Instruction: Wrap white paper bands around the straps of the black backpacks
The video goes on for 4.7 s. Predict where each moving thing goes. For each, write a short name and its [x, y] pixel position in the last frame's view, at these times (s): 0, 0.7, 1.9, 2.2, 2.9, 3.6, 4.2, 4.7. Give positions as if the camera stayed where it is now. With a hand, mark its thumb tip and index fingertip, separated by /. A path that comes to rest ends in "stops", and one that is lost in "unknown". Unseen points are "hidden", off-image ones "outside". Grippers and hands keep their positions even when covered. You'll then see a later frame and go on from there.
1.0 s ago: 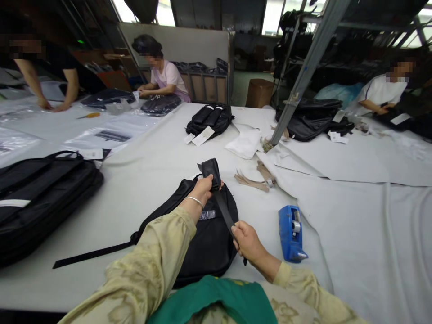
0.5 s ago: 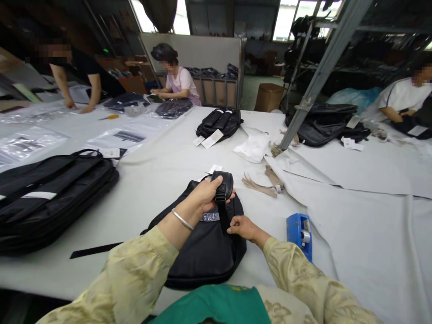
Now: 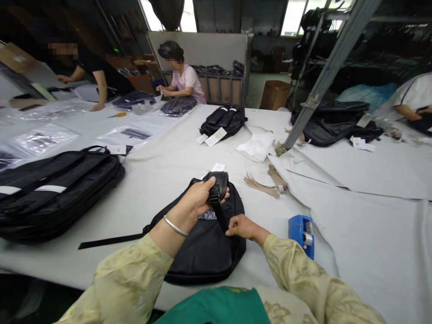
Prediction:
white paper band with brown back: hidden hidden [238, 217] [243, 226] [255, 249] [242, 260] [228, 272] [204, 244]
left hand: [216, 179]/[224, 185] [223, 250]/[223, 255] unknown
right hand: [226, 235]/[231, 232] [225, 228]/[221, 221] [239, 238]/[243, 240] unknown

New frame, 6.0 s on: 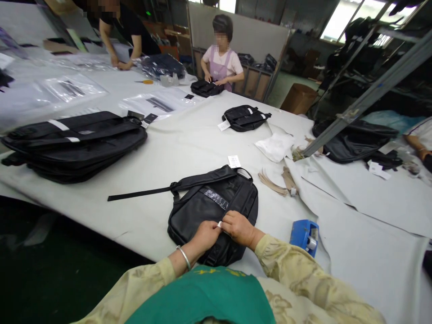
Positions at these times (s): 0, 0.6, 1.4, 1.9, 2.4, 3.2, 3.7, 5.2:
black backpack with patterned stripe: [213, 209] [217, 210] [216, 209] [217, 207] [216, 209] [215, 212] [217, 212] [230, 223]
white paper band with brown back: [220, 224] [230, 230] [231, 231] [235, 232] [232, 232] [227, 233] [231, 232] [262, 237]
left hand: [219, 229]/[221, 236] [226, 228]/[226, 230] [226, 230]/[226, 230] [230, 232]/[229, 231] unknown
right hand: [222, 230]/[221, 230] [224, 232]/[224, 228] [313, 253]/[311, 246] [324, 269]/[321, 272] [306, 284]/[306, 285] [230, 236]/[236, 241] [236, 239]/[239, 241] [266, 232]/[263, 234]

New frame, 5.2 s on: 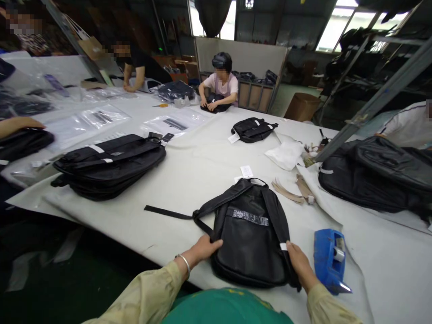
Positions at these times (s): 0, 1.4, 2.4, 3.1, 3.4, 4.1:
black backpack with patterned stripe: [250, 232] [264, 229] [267, 235] [264, 238] [262, 235] [262, 233]
white paper band with brown back: [284, 247] [304, 241] stops
left hand: [220, 242]/[217, 243] [259, 188]/[258, 190] [262, 190]/[262, 190] [258, 188]/[256, 191] [259, 183]/[258, 188] unknown
right hand: [288, 241]/[285, 244] [244, 231]/[246, 236] [250, 242]/[252, 237] [254, 210]/[253, 213] [255, 202]/[253, 204] [237, 222]/[242, 224]

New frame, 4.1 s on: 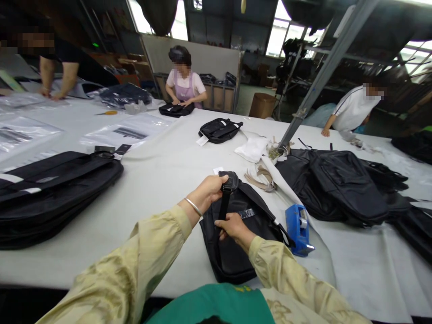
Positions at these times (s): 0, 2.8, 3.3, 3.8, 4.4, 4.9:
black backpack with patterned stripe: [240, 225] hidden hidden [243, 227] [233, 211] [241, 225]
white paper band with brown back: hidden hidden [231, 223] [231, 263] [227, 250] [224, 240]
right hand: [214, 222]/[220, 222] [210, 207]/[205, 200] [236, 230]/[238, 233] [215, 242]/[215, 240] unknown

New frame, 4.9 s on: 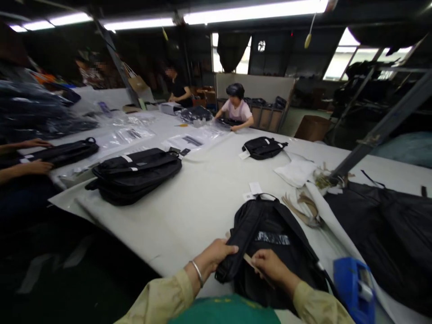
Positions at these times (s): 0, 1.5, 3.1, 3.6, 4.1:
black backpack with patterned stripe: [273, 252] [266, 245] [269, 251] [272, 253] [274, 255]
white paper band with brown back: [251, 262] [236, 249] [240, 244] stops
left hand: [240, 252]/[239, 251] [233, 245]/[232, 253] [238, 242]/[238, 247] unknown
right hand: [250, 260]/[252, 265] [231, 241]/[233, 242] unknown

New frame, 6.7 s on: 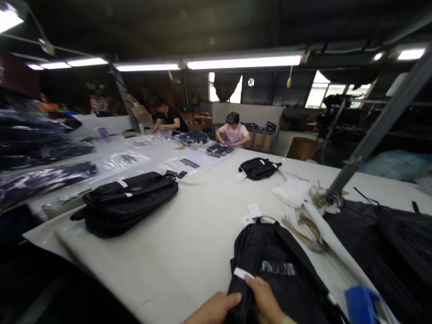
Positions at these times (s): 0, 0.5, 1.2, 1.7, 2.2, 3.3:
black backpack with patterned stripe: [280, 274] [282, 283] [280, 283] [285, 269] [285, 261] [278, 273]
white paper band with brown back: [332, 300] [332, 300] [312, 293] [314, 270] [321, 276] hidden
right hand: [244, 277]/[240, 278] [248, 280]/[245, 279] [314, 288]/[319, 293] [326, 276]/[327, 282] [337, 295]/[343, 307] unknown

